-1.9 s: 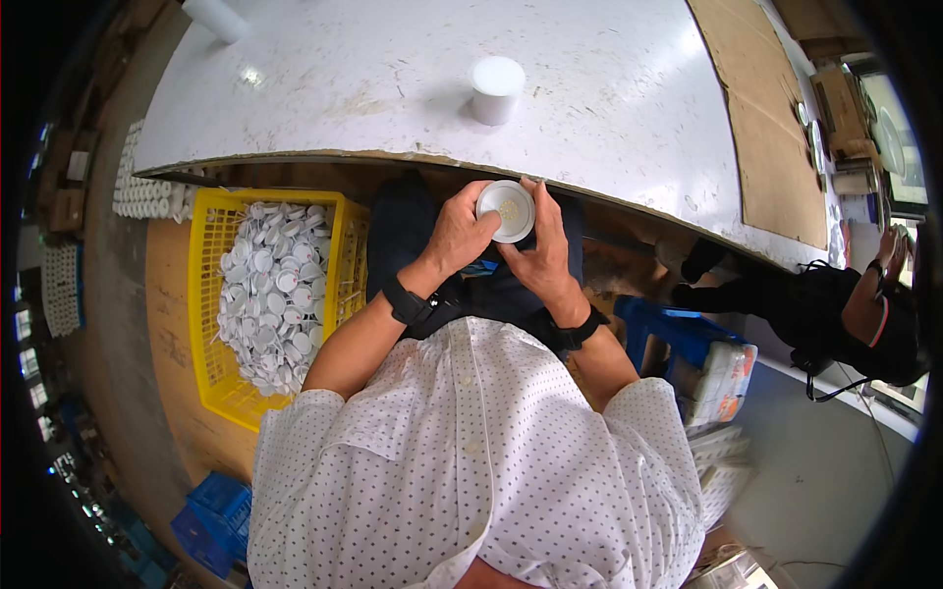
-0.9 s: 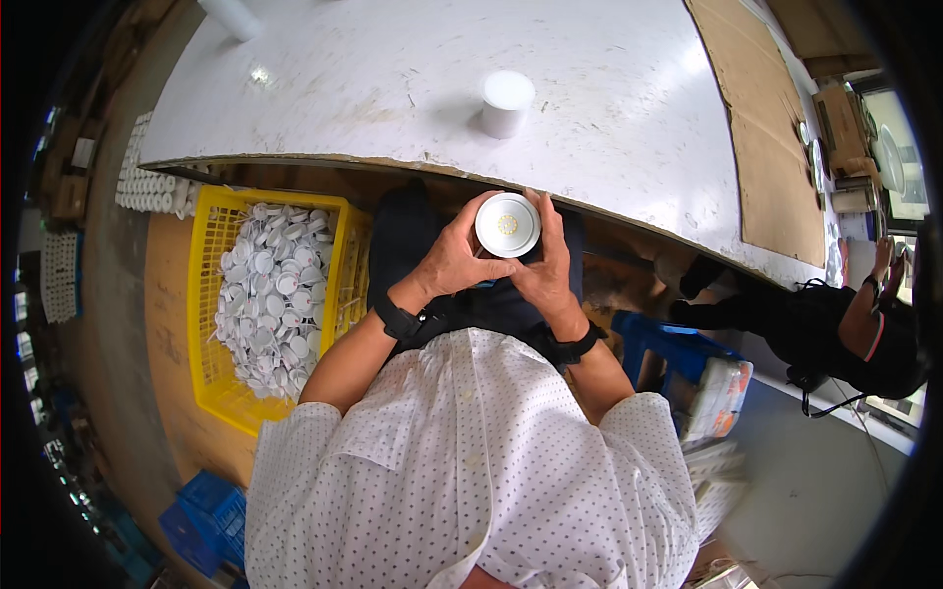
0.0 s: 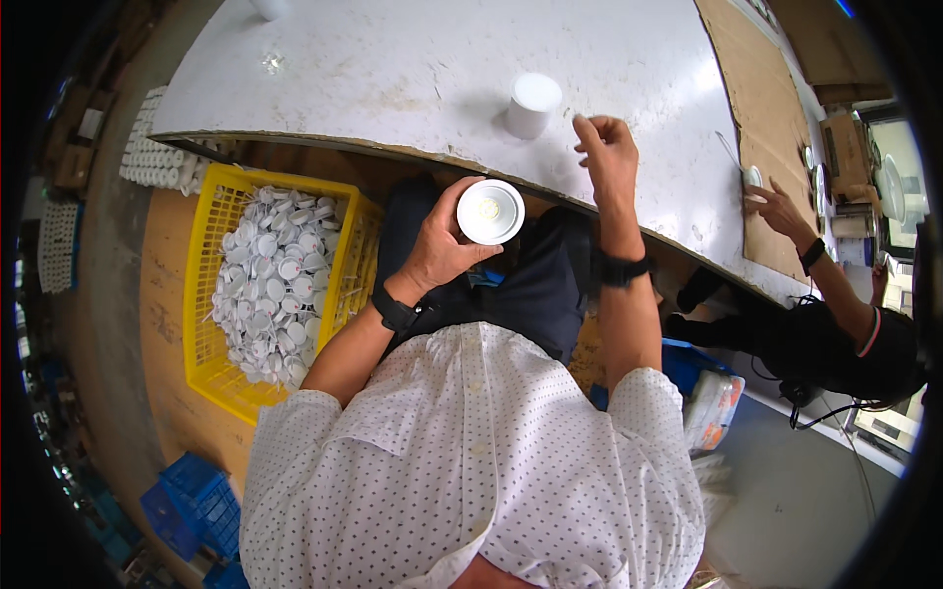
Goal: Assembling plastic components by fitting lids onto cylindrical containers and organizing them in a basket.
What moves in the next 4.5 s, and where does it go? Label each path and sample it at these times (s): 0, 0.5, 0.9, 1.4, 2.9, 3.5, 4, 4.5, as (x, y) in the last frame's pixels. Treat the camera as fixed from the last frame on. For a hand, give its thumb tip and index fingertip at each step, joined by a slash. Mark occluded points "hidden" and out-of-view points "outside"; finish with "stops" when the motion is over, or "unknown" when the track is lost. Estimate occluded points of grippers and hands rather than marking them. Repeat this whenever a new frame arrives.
white round housing with wire: (491, 212) (482, 209) (479, 214) (478, 216) (485, 208) (483, 213) (475, 218) (387, 202)
white plastic disc lid: (536, 91) (540, 92) (548, 94) (569, 95) (486, 207) (483, 213) (475, 218) (389, 200)
left hand: (500, 248)/(481, 180) (492, 243)/(472, 179) (491, 247)/(469, 184) (490, 248)/(469, 190) (485, 215)/(479, 184) (480, 217)/(477, 183) (472, 202)/(472, 190) (390, 204)/(377, 183)
right hand: (579, 119)/(587, 127) (556, 88)/(566, 107) (572, 94)/(571, 105) (585, 106)/(586, 107) (512, 239)/(494, 211) (499, 244)/(489, 220) (491, 253)/(483, 225) (541, 221)/(540, 192)

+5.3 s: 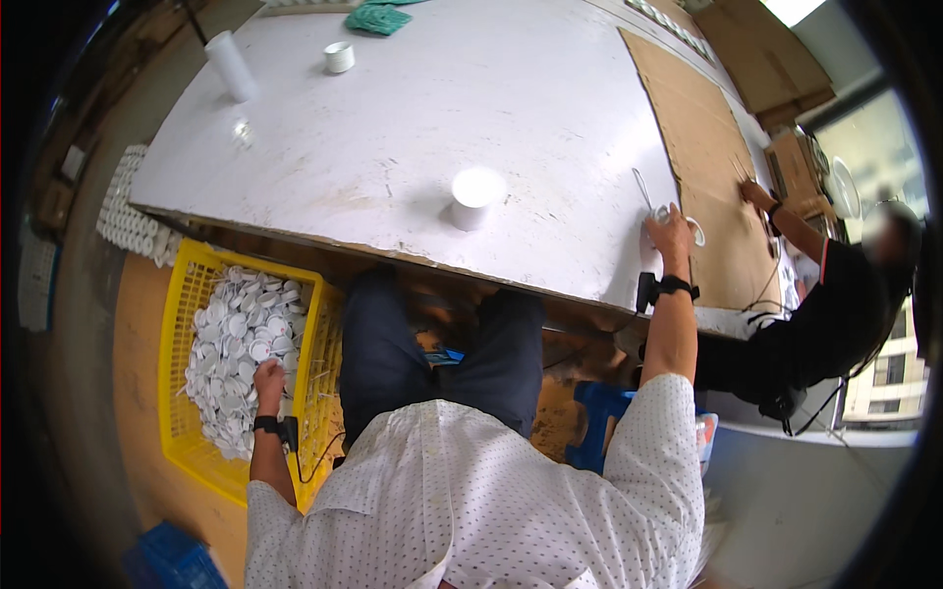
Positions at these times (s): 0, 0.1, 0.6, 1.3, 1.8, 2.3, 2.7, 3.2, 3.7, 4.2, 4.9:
white round housing with wire: (665, 216) (654, 221) (645, 221) (565, 283) (422, 330) (416, 333) (438, 307) (445, 305) (434, 310) (437, 313) hidden
white plastic disc lid: (477, 187) (477, 187) (477, 187) (477, 187) (477, 187) (514, 198) (521, 260) (447, 299) (438, 306) (439, 310) hidden
left hand: (278, 367)/(277, 361) (307, 348)/(306, 340) (424, 334)/(428, 318) (470, 342)/(477, 294) (438, 361)/(434, 301) (433, 359)/(424, 305) (449, 334)/(438, 280) (450, 320)/(443, 275) (441, 300)/(434, 280) (437, 305)/(431, 283) (218, 386)/(204, 389)
right hand: (649, 220)/(672, 205) (640, 228)/(663, 208) (620, 227)/(658, 213) (561, 306)/(583, 236) (489, 285)/(494, 241) (531, 186)/(530, 200) (525, 252)/(522, 245) (478, 327)/(459, 308) (462, 331)/(448, 314) (459, 343)/(448, 325) (647, 233)/(657, 245)

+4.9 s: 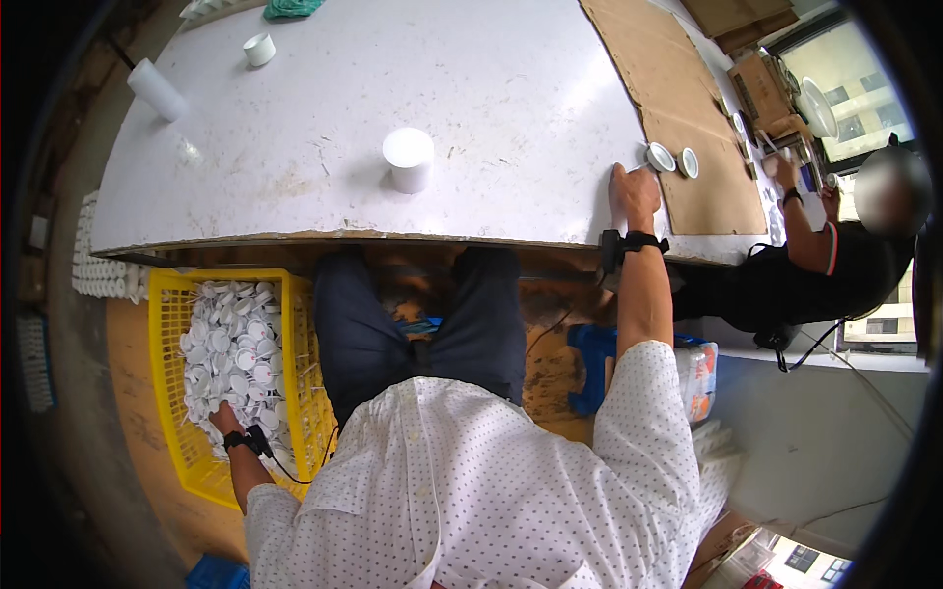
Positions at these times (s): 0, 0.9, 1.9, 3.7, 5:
white round housing with wire: (660, 156) (572, 189) (367, 293) (379, 282) (324, 280)
white plastic disc lid: (408, 147) (408, 147) (408, 147) (412, 263) (324, 279)
left hand: (220, 398)/(209, 404) (373, 312)/(375, 301) (413, 298)/(389, 264) (421, 284)/(400, 234) (323, 278)/(315, 260)
right hand: (619, 168)/(632, 180) (568, 257)/(568, 256) (451, 159)/(467, 175) (435, 248)/(440, 248) (510, 199)/(526, 185)

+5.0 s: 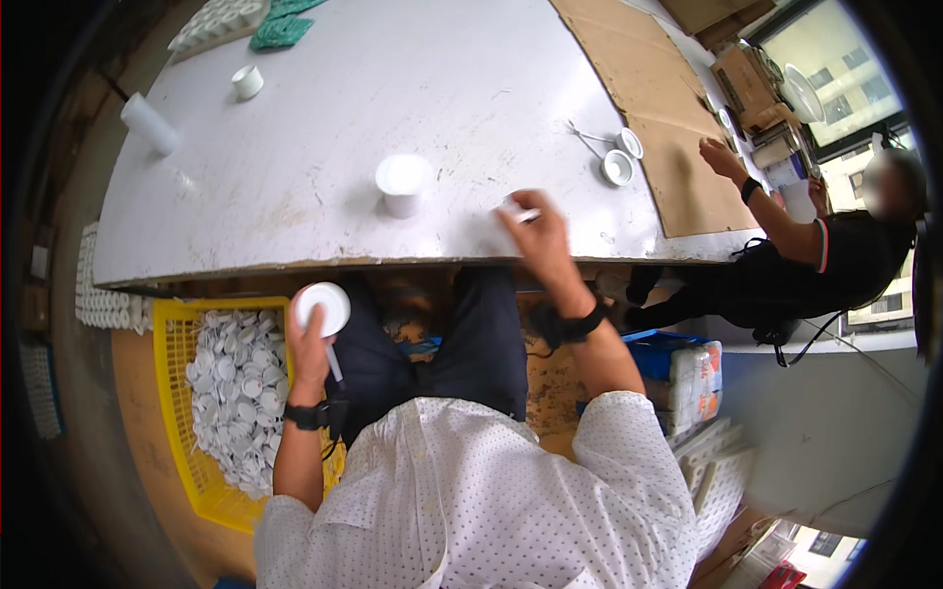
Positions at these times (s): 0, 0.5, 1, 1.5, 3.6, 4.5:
white round housing with wire: (617, 168) (620, 168) (471, 329) (289, 402) (304, 402) (232, 387)
white plastic disc lid: (404, 174) (404, 174) (404, 174) (404, 174) (395, 309) (236, 385)
left hand: (320, 307)/(311, 290) (243, 386)/(230, 383) (416, 342)/(409, 288) (409, 355)/(384, 295) (401, 309)/(389, 274) (244, 387)/(230, 384)
right hand: (501, 216)/(515, 200) (601, 179)/(630, 166) (513, 320)/(501, 259) (423, 293)/(418, 240) (426, 327)/(408, 310) (579, 143)/(579, 132)

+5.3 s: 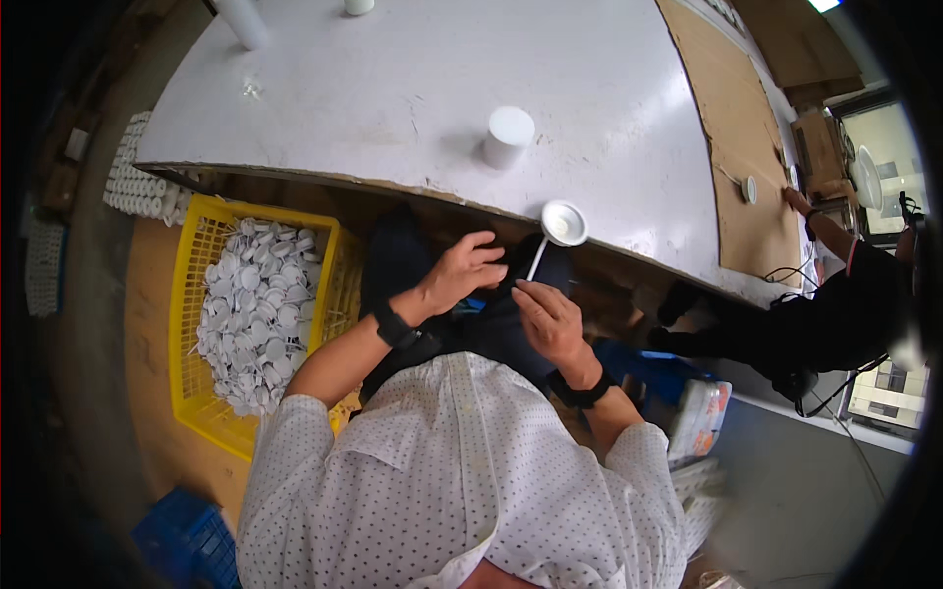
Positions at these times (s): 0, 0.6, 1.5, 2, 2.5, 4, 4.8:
white round housing with wire: (563, 224) (463, 247) (454, 254) (478, 249) (479, 258) hidden hidden
white plastic disc lid: (511, 125) (511, 125) (540, 170) (484, 247) (477, 254) hidden hidden
white round housing with wire: (748, 190) (748, 190) (748, 190) (748, 190) (748, 190) (748, 190) (720, 222)
left hand: (498, 267)/(493, 236) (482, 270)/(465, 228) (471, 275)/(455, 231) (484, 265)/(475, 225) (472, 245)/(474, 225) (233, 318)/(223, 317) (369, 280)/(368, 268)
right hand: (525, 304)/(519, 290) (529, 230)/(535, 224) (558, 177)/(547, 180) (512, 267)/(497, 245) (498, 280)/(487, 255) (683, 212)/(689, 200) (681, 224)/(683, 220)

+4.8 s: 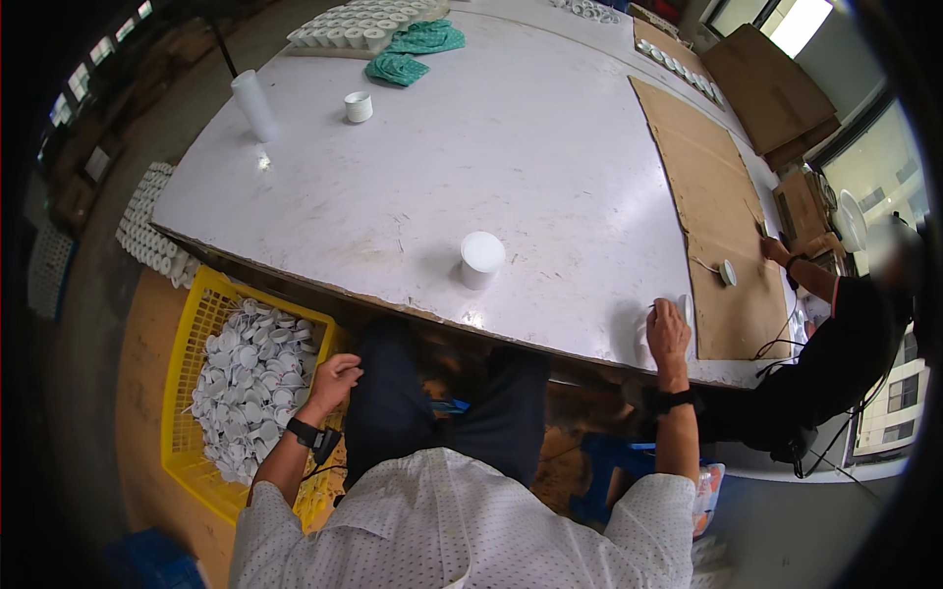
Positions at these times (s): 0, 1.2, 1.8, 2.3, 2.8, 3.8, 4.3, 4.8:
white round housing with wire: (682, 309) (406, 363) (392, 366) (423, 366) (436, 381) (453, 381) (466, 380) (318, 339)
white plastic disc lid: (482, 250) (482, 250) (506, 269) (465, 343) (454, 351) (464, 358) (468, 360) (314, 338)
left hand: (357, 370)/(356, 359) (457, 366)/(445, 330) (443, 370)/(429, 333) (458, 366)/(450, 318) (462, 353)/(459, 323) (466, 348)/(469, 329) (469, 349)/(471, 330) (319, 343)/(309, 326)
right hand: (655, 311)/(657, 307) (515, 266)/(528, 275) (524, 267)/(520, 275) (494, 351)/(482, 335) (478, 374)/(466, 353) (483, 379)/(476, 363) (487, 383)/(477, 364) (630, 266)/(633, 251)

